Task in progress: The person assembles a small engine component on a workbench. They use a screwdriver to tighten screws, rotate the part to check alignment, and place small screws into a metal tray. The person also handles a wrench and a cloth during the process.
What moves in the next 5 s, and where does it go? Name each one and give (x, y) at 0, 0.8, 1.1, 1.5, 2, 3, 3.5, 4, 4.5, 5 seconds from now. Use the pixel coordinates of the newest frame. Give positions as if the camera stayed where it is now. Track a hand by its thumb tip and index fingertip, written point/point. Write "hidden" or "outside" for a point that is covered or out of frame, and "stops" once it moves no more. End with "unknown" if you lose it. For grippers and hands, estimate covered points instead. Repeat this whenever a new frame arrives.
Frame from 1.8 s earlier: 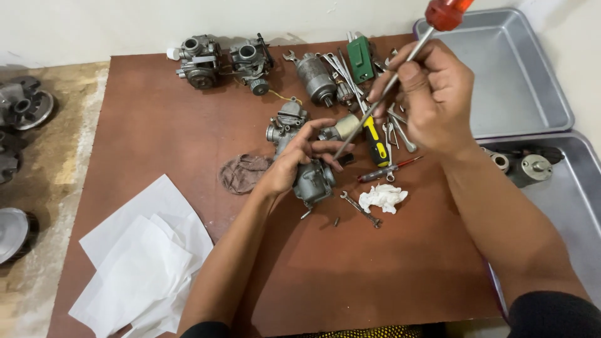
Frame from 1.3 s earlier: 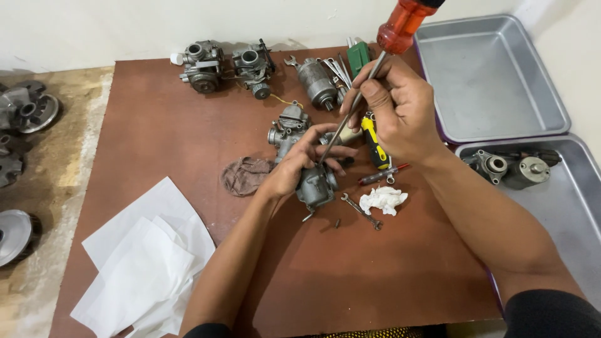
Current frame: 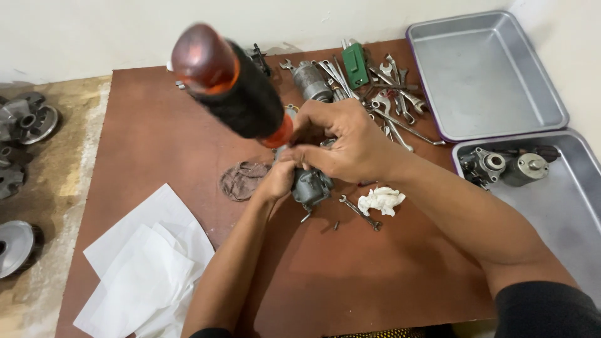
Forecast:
red and black screwdriver: (255, 111) (242, 105) (216, 113) (248, 83) (281, 74) (280, 73) (254, 67) (243, 69) (245, 76) (245, 59)
left hand: (302, 162)/(314, 165) (298, 160)/(309, 165) (301, 163)/(309, 166) (303, 155)/(317, 144) (309, 159)/(326, 144) (301, 161)/(313, 150) (307, 165)/(340, 158) (303, 156)/(340, 156) (300, 155)/(334, 153) (298, 151)/(333, 154)
right hand: (285, 149)/(289, 141) (285, 151)/(287, 143) (284, 146)/(273, 144) (294, 141)/(285, 59) (295, 129)/(298, 54) (283, 114)/(276, 71) (266, 106)/outside (263, 107)/outside (189, 119)/(152, 22) (213, 90)/outside

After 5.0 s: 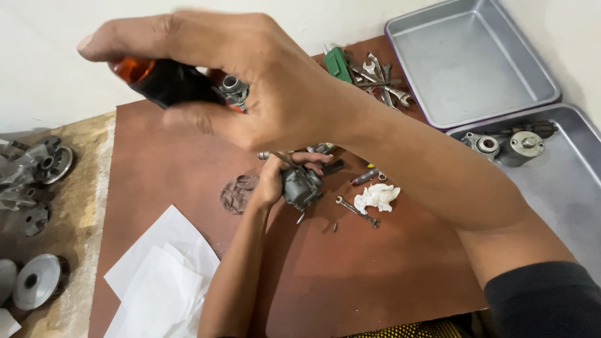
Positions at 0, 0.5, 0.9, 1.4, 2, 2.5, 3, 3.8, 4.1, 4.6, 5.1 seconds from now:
red and black screwdriver: (193, 89) (200, 95) (189, 89) (207, 90) (199, 97) (197, 62) (244, 37) (253, 71) (257, 72) (254, 63) (254, 74)
left hand: (288, 162)/(324, 160) (288, 161)/(317, 163) (288, 163)/(323, 159) (288, 162)/(317, 158) (288, 162)/(321, 162) (288, 146)/(312, 140) (290, 153)/(312, 140) stops
right hand: (174, 120)/(101, 52) (167, 123)/(108, 68) (189, 127)/(105, 65) (174, 123)/(121, 55) (175, 125)/(115, 63) (190, 80)/(144, 13) (216, 50)/(220, 22) (219, 38)/(223, 17) (212, 44)/(225, 20) (231, 33)/(215, 5) (217, 46)/(218, 10)

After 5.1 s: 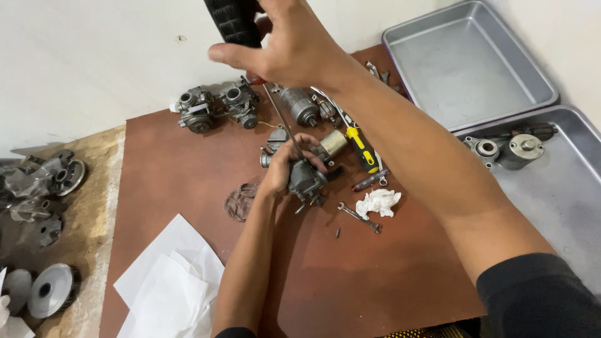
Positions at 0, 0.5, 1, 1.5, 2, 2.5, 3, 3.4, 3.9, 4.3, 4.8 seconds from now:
red and black screwdriver: (255, 77) (261, 71) (257, 69) (257, 74) (257, 74) (262, 73) (264, 76) (268, 84) (267, 80) (274, 73) (307, 64)
left hand: (295, 155)/(317, 144) (295, 152)/(319, 143) (295, 154)/(317, 143) (296, 154)/(318, 143) (296, 156)/(318, 145) (302, 151)/(323, 146) (292, 132)/(319, 167) (297, 134)/(314, 169) (299, 134)/(314, 169) (292, 129)/(314, 167) (287, 128)/(320, 163)
right hand: (220, 51)/(220, 17) (220, 43)/(230, 25) (238, 43)/(216, 11) (217, 51)/(225, 23) (230, 49)/(226, 25) (239, 39)/(228, 27) (238, 39)/(217, 1) (222, 54)/outside (231, 57)/(230, 16) (245, 30)/(245, 12) outside/(299, 2)

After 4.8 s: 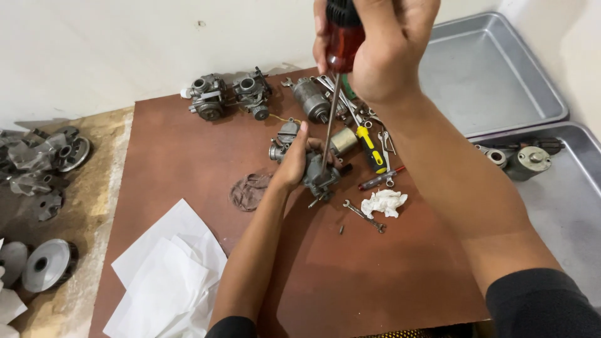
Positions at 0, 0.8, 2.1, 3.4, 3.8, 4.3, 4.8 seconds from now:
red and black screwdriver: (341, 54) (322, 69) (282, 92) (289, 94) (283, 91) (283, 84) (289, 81)
right hand: outside outside (260, 53)/(257, 11) (257, 65)/(261, 26) (267, 56)/(252, 5) (267, 49)/(258, 16) (257, 45)/(258, 7)

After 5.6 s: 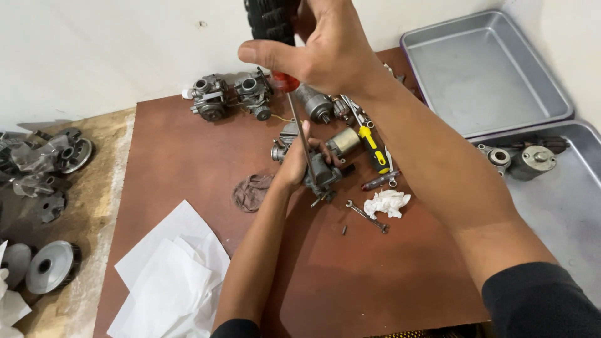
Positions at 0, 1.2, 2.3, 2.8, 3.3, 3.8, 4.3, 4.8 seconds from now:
red and black screwdriver: (285, 81) (286, 77) (289, 71) (283, 68) (284, 59) (276, 77) (278, 72) (270, 72)
left hand: (303, 120)/(324, 158) (304, 119)/(326, 158) (307, 119)/(328, 157) (324, 134)/(334, 159) (321, 131)/(330, 149) (315, 130)/(324, 141) (311, 127)/(319, 132) (307, 126)/(315, 123)
right hand: (248, 58)/(262, 29) (255, 46)/(258, 16) (298, 46)/(247, 14) (301, 88)/(262, 80) (293, 92)/(282, 92) (280, 108)/(284, 106) (286, 97)/(281, 96) (281, 98)/(274, 99)

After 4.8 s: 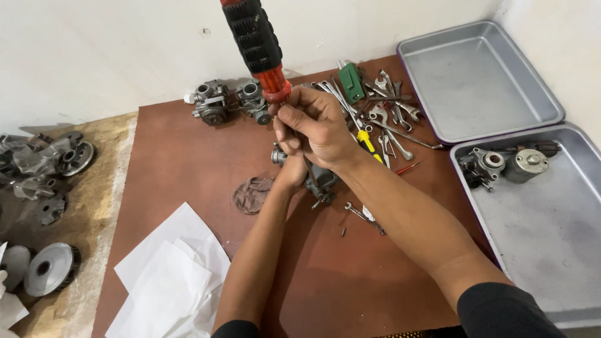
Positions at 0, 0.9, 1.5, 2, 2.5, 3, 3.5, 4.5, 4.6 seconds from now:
red and black screwdriver: (272, 83) (288, 67) (282, 78) (284, 89) (286, 88) (301, 89) (306, 85) (336, 68) (336, 68)
left hand: (306, 134)/(313, 132) (306, 124)/(324, 164) (308, 126)/(327, 166) (313, 129)/(318, 165) (318, 131)/(327, 166) (325, 141)/(327, 170) (318, 142)/(322, 160) stops
right hand: (282, 106)/(275, 107) (294, 88)/outside (261, 49)/outside (254, 61)/(254, 4) (261, 54)/(263, 6) (284, 6)/(270, 19) outside/(283, 15) outside/(323, 14) outside/(323, 13)

